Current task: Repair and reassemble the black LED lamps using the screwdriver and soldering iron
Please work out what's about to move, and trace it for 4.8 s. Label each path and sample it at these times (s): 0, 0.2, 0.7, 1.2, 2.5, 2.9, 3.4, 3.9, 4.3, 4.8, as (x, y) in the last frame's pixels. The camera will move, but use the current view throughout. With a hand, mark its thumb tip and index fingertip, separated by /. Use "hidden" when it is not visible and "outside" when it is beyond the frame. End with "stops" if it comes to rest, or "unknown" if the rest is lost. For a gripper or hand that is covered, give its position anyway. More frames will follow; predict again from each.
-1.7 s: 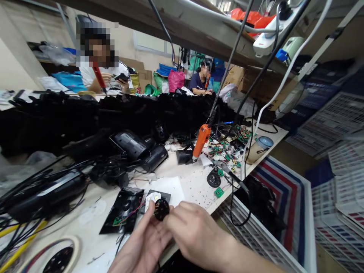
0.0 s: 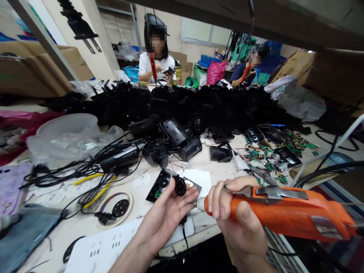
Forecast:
orange electric screwdriver: (282, 210) (296, 216) (303, 215) (305, 215) (267, 172) (239, 161) (240, 167) (224, 162) (217, 161) (204, 159)
black round perforated disc: (180, 186) (173, 183) (177, 182) (181, 185) (173, 177) (180, 188) (187, 190) stops
left hand: (175, 178)/(188, 187) (177, 181)/(175, 181) (190, 185)/(181, 179) (194, 186)/(186, 181) (176, 177)/(176, 176) (187, 194)/(182, 180) (189, 195)/(190, 181) (189, 195)/(190, 186) (189, 196)/(189, 188) (190, 198)/(189, 180)
right hand: (246, 206)/(239, 195) (262, 214)/(251, 198) (258, 215)/(249, 197) (252, 215)/(245, 197) (273, 194)/(239, 156) (257, 163)/(218, 150) (275, 177)/(212, 159) (256, 173)/(197, 155) (245, 170)/(194, 156) (224, 166)/(188, 160)

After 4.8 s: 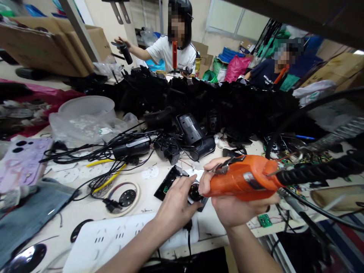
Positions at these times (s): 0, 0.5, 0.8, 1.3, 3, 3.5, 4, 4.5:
orange electric screwdriver: hidden hidden hidden hidden (262, 165) (275, 155) stops
black round perforated disc: (195, 192) (194, 192) (194, 192) (194, 192) (196, 193) (197, 189) (198, 179) (195, 176)
black lamp housing with circuit board and cord: (168, 183) (168, 183) (168, 183) (168, 183) (168, 183) (174, 189) stops
square LED plate with motor: (199, 198) (199, 198) (199, 198) (199, 198) (199, 198) (196, 194) (197, 184) (194, 183)
left hand: (198, 201)/(199, 182) (196, 200)/(197, 187) (197, 200)/(196, 191) (196, 198)/(198, 190) (162, 181)/(158, 170) (174, 179)/(171, 178) (175, 182)/(176, 174) (175, 182)/(174, 171)
right hand: (273, 195)/(213, 170) (265, 190)/(206, 171) (269, 190)/(212, 174) (273, 210)/(207, 174) (257, 174)/(254, 166) (194, 205)/(192, 206) (195, 193)/(197, 194) (196, 187)/(196, 193)

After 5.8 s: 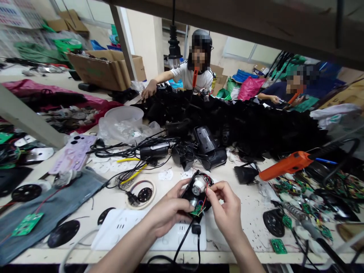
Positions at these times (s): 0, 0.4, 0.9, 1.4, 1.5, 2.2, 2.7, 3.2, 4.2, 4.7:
black lamp housing with circuit board and cord: (196, 196) (199, 201) (197, 200) (199, 199) (199, 199) (204, 204) (198, 206) (195, 202) (191, 201) (192, 200)
square LED plate with motor: (200, 185) (204, 187) (201, 191) (201, 191) (201, 192) (205, 197) (198, 198) (195, 195) stops
left hand: (191, 209)/(195, 180) (198, 211)/(195, 180) (196, 213)/(195, 182) (198, 211)/(201, 184) (198, 211)/(202, 184) (206, 215)/(204, 185) (201, 216)/(199, 189) (200, 209)/(188, 175) (193, 197)/(188, 181) (199, 204)/(191, 180)
right hand: (210, 189)/(210, 193) (212, 189)/(215, 194) (209, 190)/(212, 195) (210, 192)/(212, 196) (210, 192)/(212, 196) (215, 195)/(217, 201) (207, 199)/(210, 205) (207, 197)/(202, 195) (209, 217)/(209, 210) (216, 205)/(204, 215)

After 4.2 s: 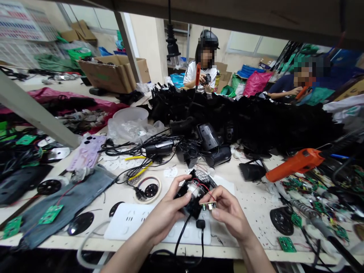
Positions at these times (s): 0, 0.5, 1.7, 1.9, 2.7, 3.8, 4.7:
left hand: (195, 191)/(191, 177) (202, 199)/(194, 176) (200, 197)/(192, 182) (200, 196)/(192, 182) (203, 199)/(194, 183) (200, 195)/(190, 182) (200, 197)/(189, 181)
right hand: (212, 211)/(212, 205) (219, 199)/(208, 209) (207, 190)/(206, 191) stops

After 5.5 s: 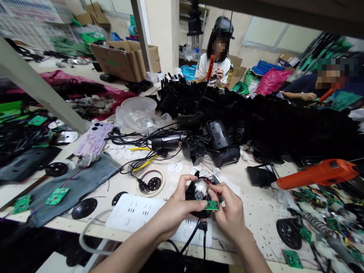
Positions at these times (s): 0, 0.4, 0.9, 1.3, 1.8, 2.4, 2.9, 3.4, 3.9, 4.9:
black lamp housing with circuit board and cord: (200, 197) (201, 196) (202, 195) (202, 194) (202, 195) (202, 195) (203, 193) (204, 190) (201, 190) (201, 196)
square LED plate with motor: (200, 190) (201, 188) (202, 187) (203, 187) (203, 188) (204, 188) (205, 186) (205, 183) (202, 184) (202, 189)
left hand: (209, 203)/(197, 181) (209, 200)/(197, 180) (211, 199)/(199, 179) (214, 198)/(202, 181) (215, 200)/(204, 180) (212, 199)/(200, 182) (213, 196)/(199, 178) (213, 195)/(199, 175) (212, 197)/(196, 177) (213, 208)/(196, 183)
right hand: (214, 193)/(209, 191) (214, 192)/(211, 199) (217, 190)/(212, 195) (218, 191)/(215, 200) (219, 192)/(214, 200) (219, 193)/(216, 198) (220, 191)/(216, 195) (219, 188)/(217, 194) (217, 187)/(210, 188) (217, 191)/(211, 191)

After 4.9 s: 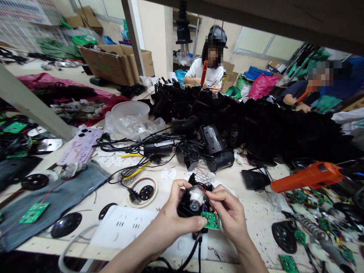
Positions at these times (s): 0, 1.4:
left hand: (207, 218)/(191, 191) (206, 209)/(190, 186)

